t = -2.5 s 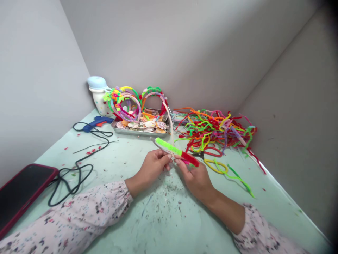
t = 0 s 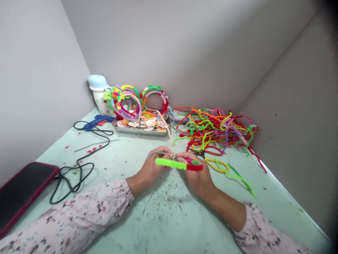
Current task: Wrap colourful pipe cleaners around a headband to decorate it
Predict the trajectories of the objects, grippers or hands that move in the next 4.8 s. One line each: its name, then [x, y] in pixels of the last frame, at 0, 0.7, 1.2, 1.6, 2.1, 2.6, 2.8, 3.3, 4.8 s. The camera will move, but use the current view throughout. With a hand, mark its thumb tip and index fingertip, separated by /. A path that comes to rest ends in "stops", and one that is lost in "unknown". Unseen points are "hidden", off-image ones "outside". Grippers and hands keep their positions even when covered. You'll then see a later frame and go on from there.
headband partly wrapped in green, red and pink: [194, 168] [203, 151] [202, 161] [200, 172] [198, 184] [192, 193] [191, 194] [190, 196] [228, 152]
pale pink pipe cleaner: [167, 130] [168, 137] [167, 138] [163, 137] [162, 137] [160, 138] [161, 138] [159, 138] [156, 153]
left hand: [172, 155]/[172, 157] [173, 156]/[173, 151] [170, 155]/[175, 152] [172, 153]/[174, 152] [172, 152]/[174, 151] [171, 151]/[174, 151] [171, 151]/[174, 149] [171, 151]/[173, 152] [179, 163]/[184, 161]
right hand: [180, 159]/[176, 158] [180, 155]/[177, 156] [182, 157]/[178, 155] [182, 157]/[178, 156] [183, 158]/[178, 156] [183, 161]/[176, 158] [183, 160]/[176, 156] [183, 162]/[176, 157] [191, 147]/[189, 144]

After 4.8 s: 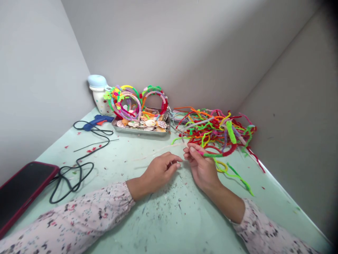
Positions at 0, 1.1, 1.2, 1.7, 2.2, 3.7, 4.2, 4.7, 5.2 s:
headband partly wrapped in green, red and pink: [227, 153] [205, 143] [205, 143] [208, 142] [209, 143] [207, 143] [213, 148] stops
pale pink pipe cleaner: [156, 154] [150, 171] [149, 175] [156, 180] [175, 170] [169, 173] [175, 201] [190, 199] [203, 172]
left hand: [178, 165]/[184, 162] [176, 154]/[180, 152] [175, 154]/[179, 152] [176, 154]/[179, 152] [176, 154]/[178, 154] [176, 153]/[178, 153] [177, 156]/[179, 154] [176, 155]/[179, 154] [173, 151]/[174, 152]
right hand: [191, 148]/[189, 145] [184, 154]/[180, 154] [184, 154]/[179, 154] [184, 154]/[179, 155] [183, 154]/[178, 155] [185, 154]/[180, 154] [184, 154]/[180, 154] [185, 153]/[180, 153] [182, 154]/[176, 153]

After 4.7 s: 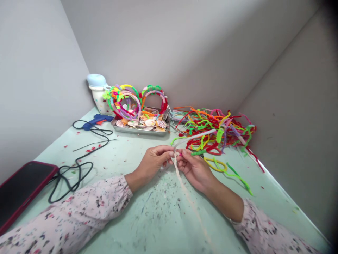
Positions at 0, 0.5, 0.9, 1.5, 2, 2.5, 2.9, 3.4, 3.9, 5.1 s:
headband partly wrapped in green, red and pink: [212, 147] [211, 148] [208, 152] [196, 155] [187, 159] [181, 163] [179, 167] [175, 173] [178, 172] [176, 177]
pale pink pipe cleaner: [189, 196] [202, 170] [196, 149] [187, 143] [172, 145] [164, 152] [159, 164] [157, 166] [160, 167] [166, 161]
left hand: [175, 153]/[177, 152] [171, 149]/[173, 150] [171, 148]/[172, 149] [170, 148]/[172, 153] [169, 151]/[169, 157] [169, 153]/[166, 156] [171, 151]/[169, 157] [170, 150]/[167, 157] [170, 151]/[169, 157] [168, 150]/[167, 158]
right hand: [184, 151]/[178, 152] [181, 152]/[175, 151] [179, 155]/[174, 151] [178, 160]/[174, 152] [175, 162]/[170, 154] [175, 164]/[169, 158] [178, 161]/[172, 152] stops

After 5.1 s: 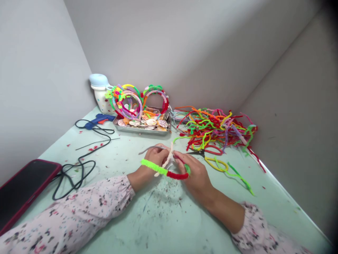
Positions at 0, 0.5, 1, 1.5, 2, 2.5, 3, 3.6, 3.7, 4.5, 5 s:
headband partly wrapped in green, red and pink: [177, 176] [174, 182] [186, 171] [203, 153] [200, 155] [199, 159] [196, 165] [197, 173] [197, 175] [197, 183] [192, 187]
pale pink pipe cleaner: [167, 161] [164, 163] [173, 156] [181, 138] [180, 142] [180, 146] [171, 152] [162, 134] [160, 134] stops
right hand: [178, 161]/[173, 153] [178, 162]/[172, 154] [180, 158]/[174, 152] [182, 152]/[176, 156] [182, 153]/[177, 153] [183, 154]/[178, 151] [183, 154]/[179, 151] [184, 155]/[179, 151] [184, 155]/[179, 151] [184, 156]/[180, 150] [182, 158]/[178, 151]

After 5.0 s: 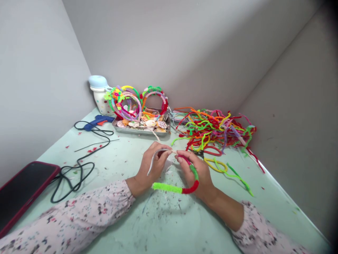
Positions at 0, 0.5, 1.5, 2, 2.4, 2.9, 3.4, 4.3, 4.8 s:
headband partly wrapped in green, red and pink: [191, 189] [183, 190] [216, 146] [212, 143] [213, 144] [215, 145] [214, 146] [216, 151] [219, 155]
pale pink pipe cleaner: [157, 137] [157, 137] [155, 148] [151, 153] [151, 157] [146, 165] [149, 166] [151, 157] [151, 160]
left hand: [170, 151]/[172, 150] [170, 150]/[171, 152] [173, 151]/[176, 153] [175, 151]/[179, 151] [177, 152]/[180, 153] [177, 154]/[178, 155] [176, 154]/[176, 157] [175, 153]/[177, 153] [177, 154]/[179, 155]

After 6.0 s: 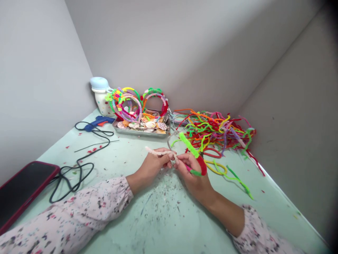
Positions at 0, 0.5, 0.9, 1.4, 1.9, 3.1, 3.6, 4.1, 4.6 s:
headband partly wrapped in green, red and pink: [203, 165] [194, 170] [189, 175] [186, 178] [182, 185] [177, 189] [177, 189] [173, 194] [173, 196]
pale pink pipe cleaner: [161, 153] [167, 144] [162, 142] [171, 143] [177, 140] [183, 137] [187, 136] stops
left hand: [176, 155]/[176, 160] [173, 156]/[173, 160] [173, 156]/[172, 161] [172, 157]/[171, 160] [173, 155]/[172, 157] [174, 155]/[173, 160] [174, 155]/[173, 160] [171, 155]/[171, 160] [169, 156]/[170, 162]

